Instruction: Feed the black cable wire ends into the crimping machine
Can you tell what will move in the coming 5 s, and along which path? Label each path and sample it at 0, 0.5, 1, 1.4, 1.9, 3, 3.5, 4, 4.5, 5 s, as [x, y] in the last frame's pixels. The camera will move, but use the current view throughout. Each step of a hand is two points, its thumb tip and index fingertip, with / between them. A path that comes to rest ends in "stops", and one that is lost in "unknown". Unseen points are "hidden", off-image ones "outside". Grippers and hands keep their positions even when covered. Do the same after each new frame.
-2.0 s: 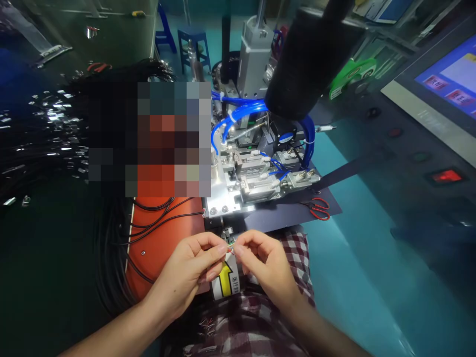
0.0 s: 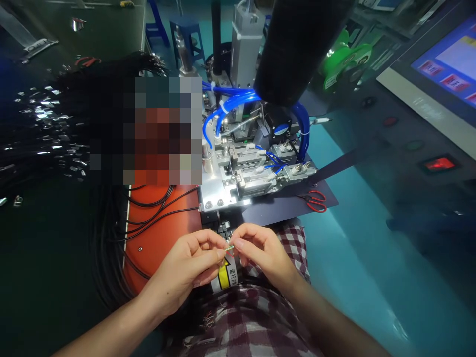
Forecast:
black cable with stripped wire ends: [138, 270] [139, 268] [139, 268] [139, 268] [139, 269] [142, 271] [138, 271] [138, 270] [141, 262] [143, 261]
left hand: [230, 249]/[227, 253] [229, 250]/[228, 255] [229, 250]/[227, 252] [229, 250]/[227, 254] [230, 252]/[227, 255] [233, 255]/[225, 261] [226, 244]/[223, 253] [228, 242]/[224, 249] [210, 232]/[221, 227] [209, 235]/[224, 226]
right hand: [232, 241]/[233, 247] [237, 241]/[238, 247] [231, 248]/[235, 251] [232, 248]/[234, 254] [232, 250]/[235, 256] [234, 246]/[236, 254] [230, 244]/[230, 254] [231, 243]/[236, 253] [232, 221]/[234, 228] [231, 222]/[235, 228]

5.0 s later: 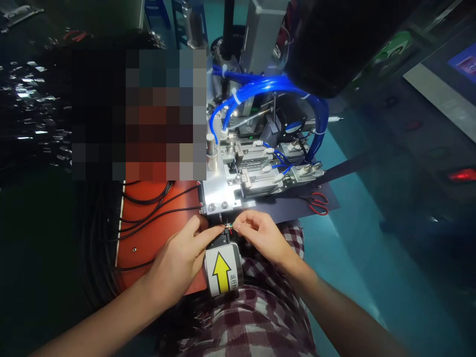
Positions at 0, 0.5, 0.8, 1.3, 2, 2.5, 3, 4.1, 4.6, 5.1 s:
left hand: [209, 238]/[225, 228] [207, 240]/[225, 228] [208, 239]/[225, 228] [210, 241]/[223, 228] [208, 240]/[223, 229] [208, 240]/[223, 229] [207, 239]/[223, 230] [204, 239]/[220, 235] [204, 237]/[218, 238] [200, 245]/[216, 237]

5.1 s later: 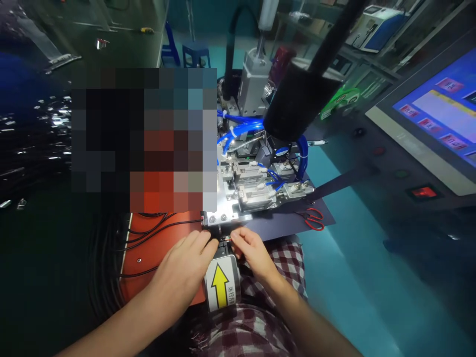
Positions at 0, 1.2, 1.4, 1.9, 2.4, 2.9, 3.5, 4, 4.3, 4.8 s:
black cable with stripped wire ends: [141, 273] [137, 269] [137, 261] [136, 261] [154, 234] stops
black cable with stripped wire ends: hidden hidden hidden hidden hidden [143, 286] [148, 272] [144, 277] [143, 277] [146, 274]
left hand: [202, 256]/[217, 249] [188, 283]/[189, 250] [188, 280]/[191, 247] [184, 275]/[189, 243] [142, 339]/outside [176, 278]/[188, 275] [229, 263]/[236, 264] [227, 263]/[232, 258] [227, 262]/[229, 254] [226, 260]/[228, 250]
right hand: [230, 232]/[234, 244] [231, 233]/[232, 244] [231, 233]/[232, 244] [250, 232]/[245, 242] [260, 241]/[262, 255] [240, 266]/[237, 259] [250, 253]/[245, 258] [241, 255]/[243, 258] [236, 258]/[237, 264] [234, 255]/[232, 260]

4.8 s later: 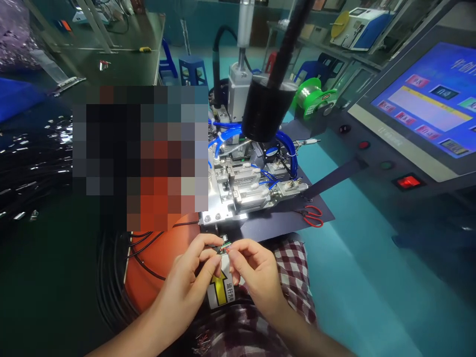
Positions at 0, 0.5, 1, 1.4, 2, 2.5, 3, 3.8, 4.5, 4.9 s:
left hand: [221, 256]/[224, 247] [226, 251]/[223, 254] [225, 244]/[222, 257] [223, 242]/[228, 246] [225, 248]/[223, 257] [225, 252]/[222, 264] [231, 264]/[226, 271] [229, 257]/[223, 267] stops
right hand: [228, 251]/[227, 256] [224, 260]/[226, 271] [223, 263]/[226, 274] [224, 262]/[227, 273] [225, 256]/[227, 266] [230, 251]/[231, 258] [230, 256]/[234, 263] [230, 257]/[231, 260] stops

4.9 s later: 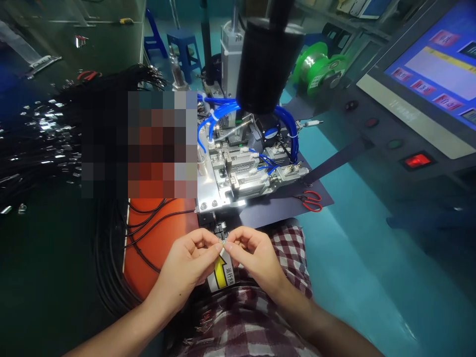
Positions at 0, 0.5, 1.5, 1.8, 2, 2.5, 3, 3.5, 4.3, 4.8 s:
left hand: [224, 242]/[219, 251] [223, 240]/[219, 251] [223, 244]/[220, 249] [225, 246]/[220, 248] [223, 244]/[217, 249] [209, 234]/[217, 231] [207, 237]/[221, 227] stops
right hand: [224, 245]/[228, 247] [223, 244]/[227, 247] [224, 243]/[228, 251] [226, 241]/[231, 251] [225, 242]/[230, 250] [227, 223]/[231, 229] [227, 222]/[231, 229] [228, 222]/[231, 227] [231, 223]/[233, 230] [233, 223]/[233, 229]

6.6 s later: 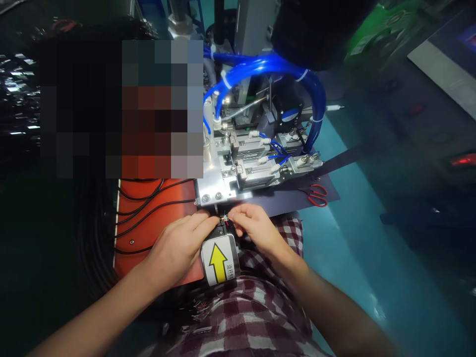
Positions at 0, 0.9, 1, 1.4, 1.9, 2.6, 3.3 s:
left hand: [209, 229]/[220, 222] [205, 229]/[219, 224] [206, 229]/[219, 223] [204, 229]/[218, 221] [203, 228]/[217, 221] [203, 227]/[217, 223] [201, 237]/[218, 220]

